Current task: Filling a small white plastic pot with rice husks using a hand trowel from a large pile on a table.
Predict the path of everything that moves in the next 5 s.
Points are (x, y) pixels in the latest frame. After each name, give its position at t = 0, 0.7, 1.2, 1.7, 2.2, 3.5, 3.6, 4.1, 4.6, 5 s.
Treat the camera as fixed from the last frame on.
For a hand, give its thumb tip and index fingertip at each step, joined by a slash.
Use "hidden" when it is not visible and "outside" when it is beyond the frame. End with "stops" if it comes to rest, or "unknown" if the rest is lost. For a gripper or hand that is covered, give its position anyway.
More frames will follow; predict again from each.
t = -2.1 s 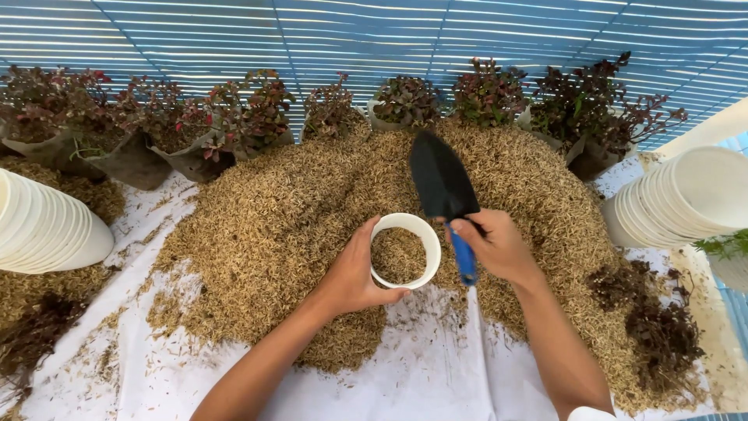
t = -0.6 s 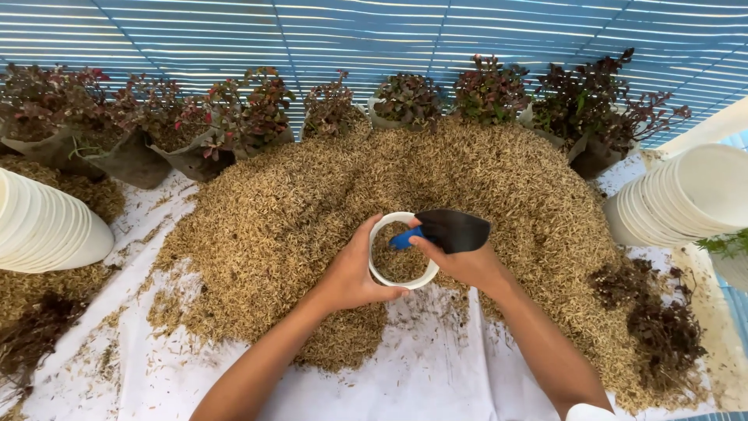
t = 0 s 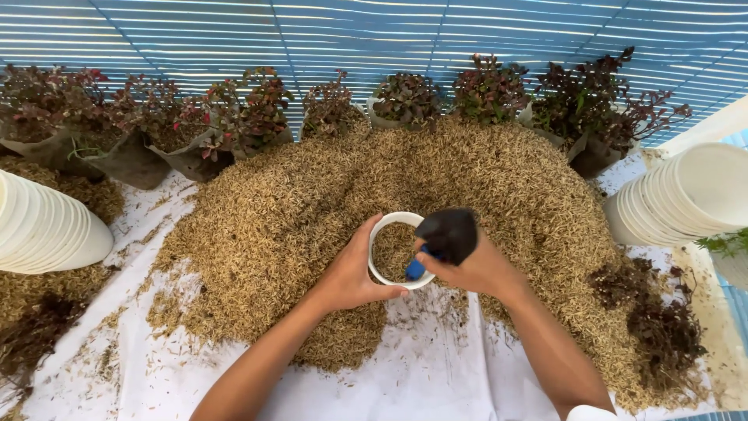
black hand trowel with blue handle: (438, 244) (441, 239) (451, 230) (435, 254) (440, 241) (442, 243) (434, 245) (443, 240) (441, 250) (434, 244)
right hand: (417, 250)/(420, 254) (415, 236)/(419, 245) (418, 231)/(417, 220) (408, 262)/(404, 255) (420, 241)/(416, 231) (412, 251)/(411, 241) (400, 248)/(403, 241) (420, 246)/(417, 237) (421, 254)/(418, 244) (416, 250)/(411, 245)

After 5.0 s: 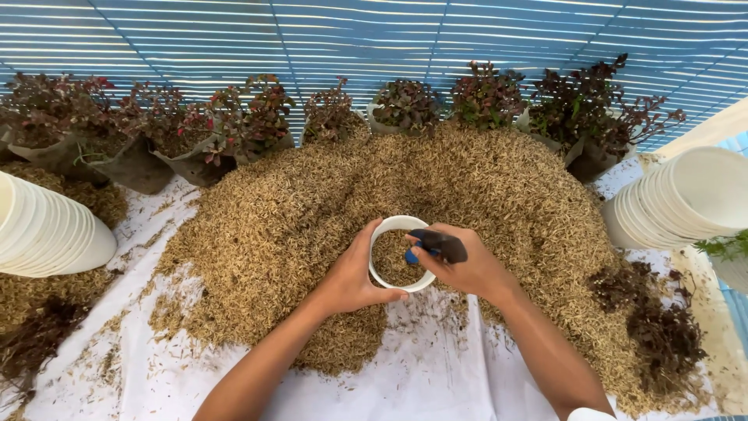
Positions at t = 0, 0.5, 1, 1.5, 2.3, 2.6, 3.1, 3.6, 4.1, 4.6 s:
black hand trowel with blue handle: (434, 247) (432, 248) (434, 243) (429, 256) (440, 240) (445, 242) (430, 248) (442, 237) (423, 257) (448, 211)
right hand: (416, 252)/(411, 248) (405, 242)/(400, 228) (419, 242)/(412, 228) (408, 269)/(403, 256) (420, 249)/(418, 244) (419, 244)/(417, 241) (399, 249)/(398, 243) (423, 239)/(424, 237) (399, 262)/(391, 249) (433, 222)/(438, 226)

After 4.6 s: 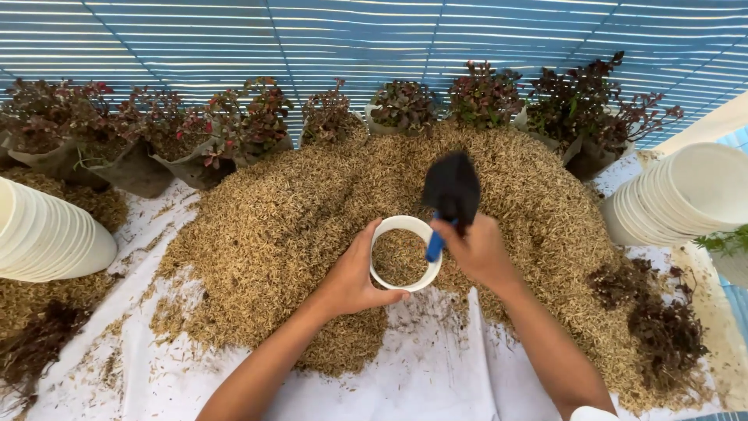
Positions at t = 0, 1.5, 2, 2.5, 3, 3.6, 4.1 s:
black hand trowel with blue handle: (446, 210) (436, 221) (444, 214) (447, 235) (446, 233) (442, 234) (445, 227)
left hand: (410, 296)/(381, 217) (406, 302)/(383, 222) (405, 300)/(381, 222) (405, 300)/(379, 224) (407, 303)/(378, 225) (405, 302)/(390, 227) (404, 302)/(383, 271)
right hand: (432, 222)/(437, 225) (428, 213)/(427, 235) (440, 206)/(436, 226) (450, 233)/(452, 256) (446, 228)/(456, 256) (412, 236)/(423, 245) (414, 235)/(415, 221)

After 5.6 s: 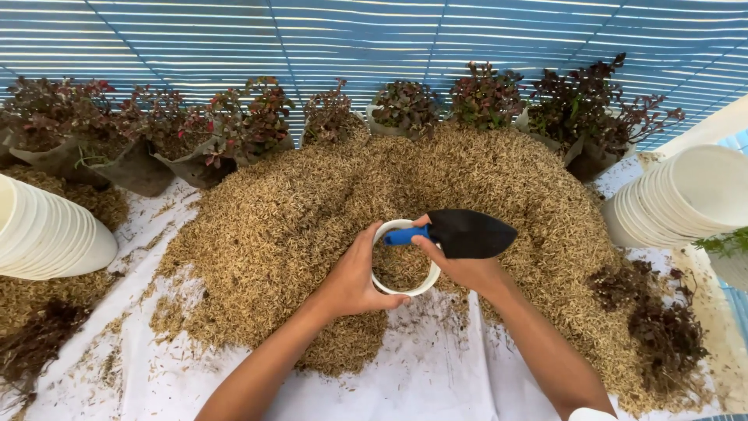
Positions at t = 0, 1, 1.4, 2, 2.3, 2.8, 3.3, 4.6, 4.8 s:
black hand trowel with blue handle: (448, 235) (442, 242) (437, 247) (431, 236) (422, 250) (430, 240) (433, 237) (429, 252) (424, 262)
right hand: (412, 237)/(413, 219) (422, 247)/(422, 240) (415, 252)/(414, 249) (411, 237)/(407, 236) (399, 255)/(394, 250) (402, 240)/(399, 239) (411, 236)/(407, 218) (406, 257)/(400, 249) (405, 273)/(396, 261)

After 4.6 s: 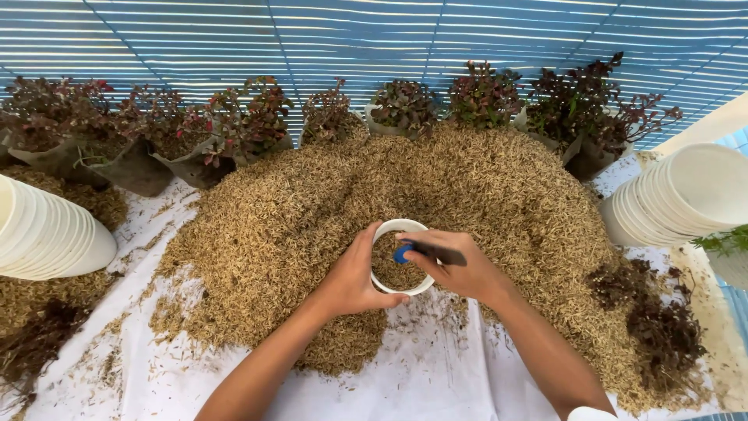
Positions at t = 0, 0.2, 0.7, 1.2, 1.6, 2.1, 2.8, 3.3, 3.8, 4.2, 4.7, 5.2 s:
black hand trowel with blue handle: (428, 251) (423, 261) (440, 252) (438, 244) (424, 249) (437, 237) (439, 225) (436, 222) (435, 228) (440, 225) (494, 229) (475, 231)
right hand: (405, 256)/(399, 248) (403, 272)/(395, 261) (416, 264)/(408, 257) (418, 245)/(413, 237) (396, 253)/(392, 240) (411, 245)/(408, 231) (419, 235)/(435, 245) (412, 227)/(410, 224) (418, 230)/(417, 216) (422, 232)/(424, 217) (489, 232)/(499, 250) (471, 239)/(482, 253)

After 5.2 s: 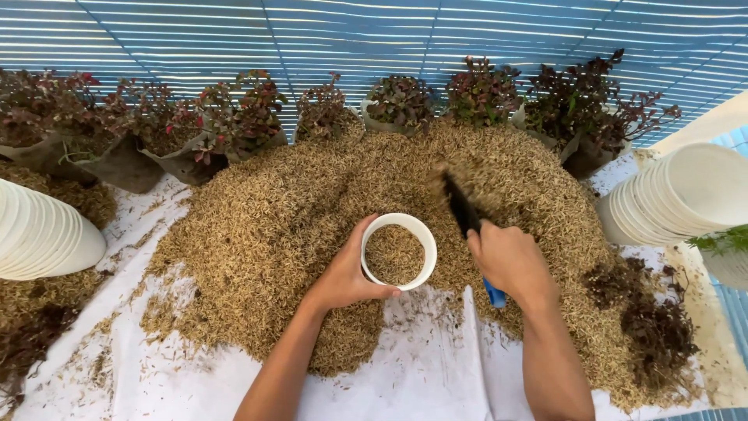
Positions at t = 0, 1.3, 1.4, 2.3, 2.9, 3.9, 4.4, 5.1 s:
black hand trowel with blue handle: (471, 230) (449, 222) (456, 216) (441, 246) (435, 244) (437, 216) (433, 220) (450, 220)
right hand: (467, 239)/(478, 252) (439, 212)/(445, 240) (445, 207)/(448, 235) (437, 241)/(449, 274) (429, 236)/(449, 271) (414, 225)/(430, 243) (404, 232)/(404, 221) (424, 226)/(422, 212)

